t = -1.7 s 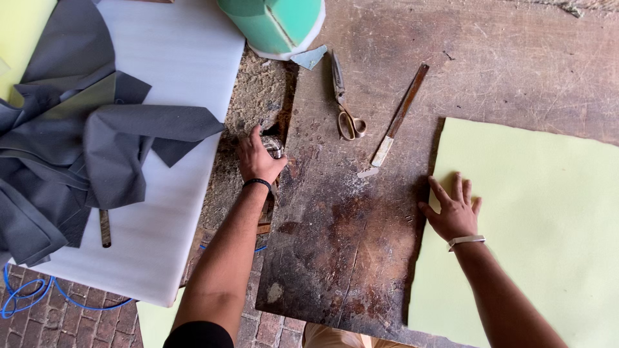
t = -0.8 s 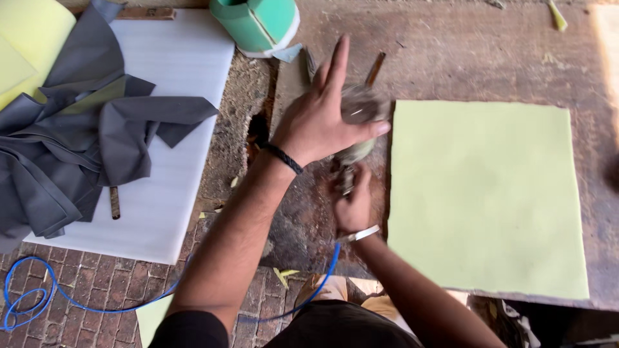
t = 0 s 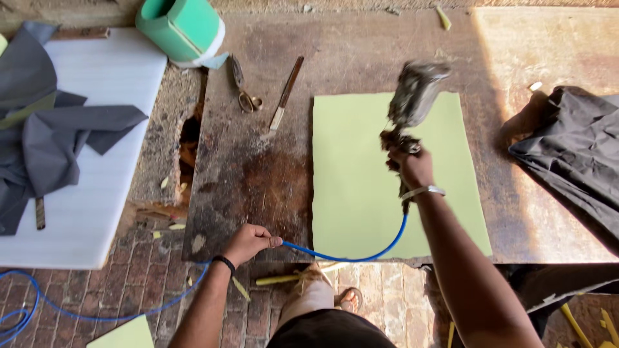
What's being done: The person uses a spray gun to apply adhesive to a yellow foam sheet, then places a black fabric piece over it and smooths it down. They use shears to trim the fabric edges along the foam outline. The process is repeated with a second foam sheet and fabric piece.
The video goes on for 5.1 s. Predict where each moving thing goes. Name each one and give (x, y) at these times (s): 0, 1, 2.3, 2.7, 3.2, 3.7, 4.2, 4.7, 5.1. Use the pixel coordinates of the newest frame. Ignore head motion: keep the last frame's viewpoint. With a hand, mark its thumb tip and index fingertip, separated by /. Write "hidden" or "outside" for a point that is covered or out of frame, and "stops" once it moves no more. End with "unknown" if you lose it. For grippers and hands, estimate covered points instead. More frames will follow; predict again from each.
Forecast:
metal spray gun with cup: (411, 114) (519, 75) (407, 237) (467, 177) (549, 212) (564, 257) (452, 225) (301, 173) (168, 156)
blue air hose: (353, 260) (414, 229) outside outside outside outside outside outside (112, 316)
left hand: (279, 242)/(270, 247) (358, 224)/(347, 230) outside/(299, 332) outside/(284, 345) outside/(335, 336) outside/(384, 343) outside/(347, 330) (293, 285)/(283, 245) (194, 213)/(191, 202)
right hand: (392, 148)/(392, 141) (486, 109)/(488, 110) (399, 271)/(401, 255) (426, 228)/(441, 206) (501, 258)/(520, 232) (526, 293)/(525, 284) (445, 270)/(441, 246) (283, 223)/(294, 195) (232, 219)/(236, 212)

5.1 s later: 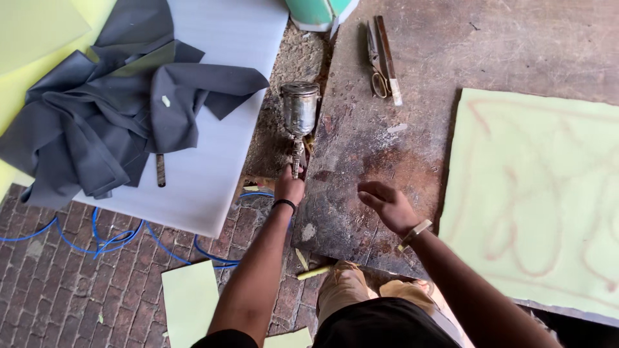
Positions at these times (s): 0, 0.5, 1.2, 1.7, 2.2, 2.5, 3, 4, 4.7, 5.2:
metal spray gun with cup: (299, 121) (316, 104) stops
blue air hose: (218, 259) (277, 280) stops
black fabric piece: outside outside outside outside outside outside outside (362, 334) outside (609, 183)
left hand: (300, 179)/(298, 167) (301, 171)/(297, 165) (571, 221)/(567, 216) outside outside outside unknown
right hand: (364, 195)/(361, 187) (552, 225)/(548, 221) outside outside outside outside/(607, 289) (499, 309)/(486, 300) (486, 296)/(482, 291) outside outside

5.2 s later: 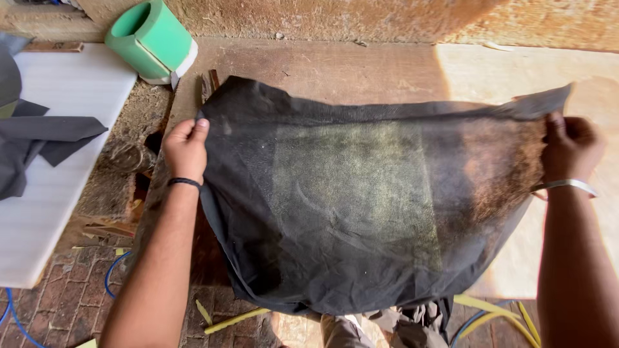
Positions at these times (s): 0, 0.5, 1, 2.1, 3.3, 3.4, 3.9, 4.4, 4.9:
black fabric piece: (363, 198) (363, 198) (361, 204) (356, 214) (355, 207) (349, 208) (351, 212) (365, 215) (363, 221)
left hand: (205, 124)/(204, 124) (248, 129)/(242, 129) (269, 219)/(248, 208) (237, 281)/(232, 283) (374, 243)/(359, 214) (411, 263)/(401, 231) (431, 275)/(429, 243) (400, 272)/(398, 243) (300, 238)/(286, 214)
right hand: (554, 124)/(550, 132) (447, 128)/(451, 132) (463, 218)/(476, 218) (507, 298)/(509, 301) (495, 277)/(492, 282) (495, 277)/(491, 282) (500, 280)/(498, 285) (492, 265)/(501, 263) (371, 256)/(379, 229)

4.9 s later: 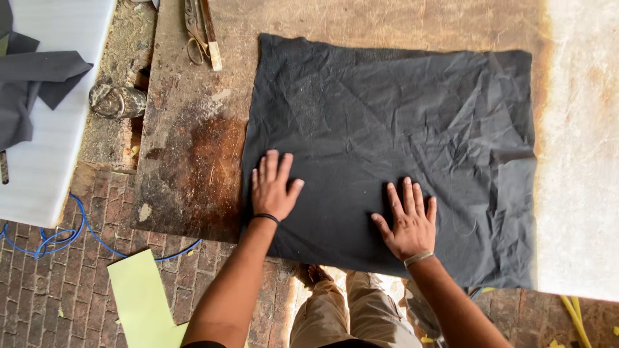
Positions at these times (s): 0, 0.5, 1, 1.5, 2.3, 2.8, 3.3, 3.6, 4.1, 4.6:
black fabric piece: (389, 159) (389, 159) (383, 150) (367, 135) (362, 132) (375, 141) (368, 150) stops
left hand: (302, 182)/(288, 154) (297, 145)/(272, 122) (296, 45)/(278, 16) (285, 26)/(277, 14) (326, 57)/(314, 22) (387, 137)/(398, 104) (459, 85)/(480, 56) (444, 81)/(457, 51) (342, 55)/(334, 28) (364, 120)/(359, 81)
right hand: (374, 214)/(393, 183) (329, 160)/(347, 130) (325, 142)/(340, 115) (292, 83)/(305, 61) (480, 69)/(503, 57) (541, 50)/(547, 51) (450, 101)/(457, 82) (435, 85)/(462, 67) (413, 135)/(457, 130) (435, 229)/(486, 235)

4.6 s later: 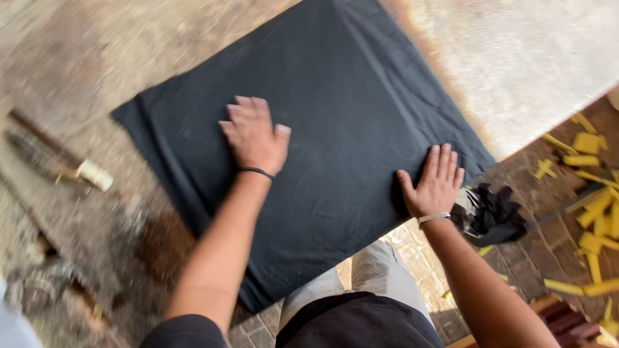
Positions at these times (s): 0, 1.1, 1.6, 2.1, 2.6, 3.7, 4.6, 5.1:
large brass-handled shears: (44, 159) (44, 159) (44, 159) (44, 159) (44, 159) (44, 159) (181, 257) (295, 292)
left hand: (283, 129)/(253, 100) (222, 159)/(193, 136) (188, 92)/(158, 68) (200, 104)/(170, 84) (274, 283)/(245, 272) (89, 195)/(68, 200) (184, 312)/(188, 295) (254, 303)/(243, 297)
right hand: (402, 173)/(440, 148) (260, 182)/(258, 144) (188, 78)/(189, 40) (247, 301)/(223, 276) (344, 236)/(350, 201) (200, 277)/(190, 244) (208, 322)/(203, 314) (300, 341)/(309, 330)

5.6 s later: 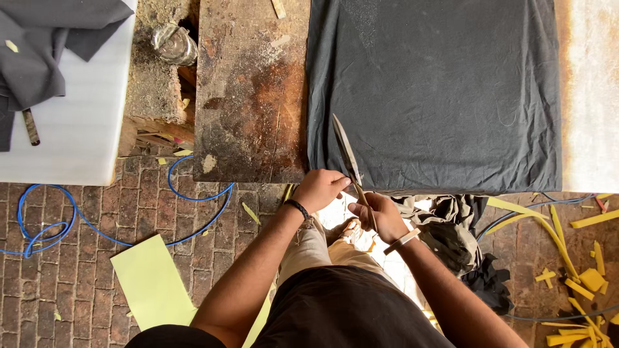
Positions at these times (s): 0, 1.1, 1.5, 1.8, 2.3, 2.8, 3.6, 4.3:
large brass-handled shears: (355, 176) (351, 206) (354, 204) (350, 189) (344, 216) (330, 182) (325, 148) (326, 133)
left hand: (349, 180)/(347, 184) (323, 170)/(311, 163) (319, 172)/(310, 168) (321, 178)/(312, 175) (315, 166)/(302, 163) (321, 155)/(312, 163) (310, 152)/(301, 158) (299, 125)/(297, 123)
right hand: (351, 204)/(356, 211) (350, 226)/(358, 242) (353, 225)/(364, 236) (350, 210)/(366, 218) (348, 241)/(346, 244) (320, 202)/(321, 217) (313, 161)/(313, 176) (315, 141)/(314, 156)

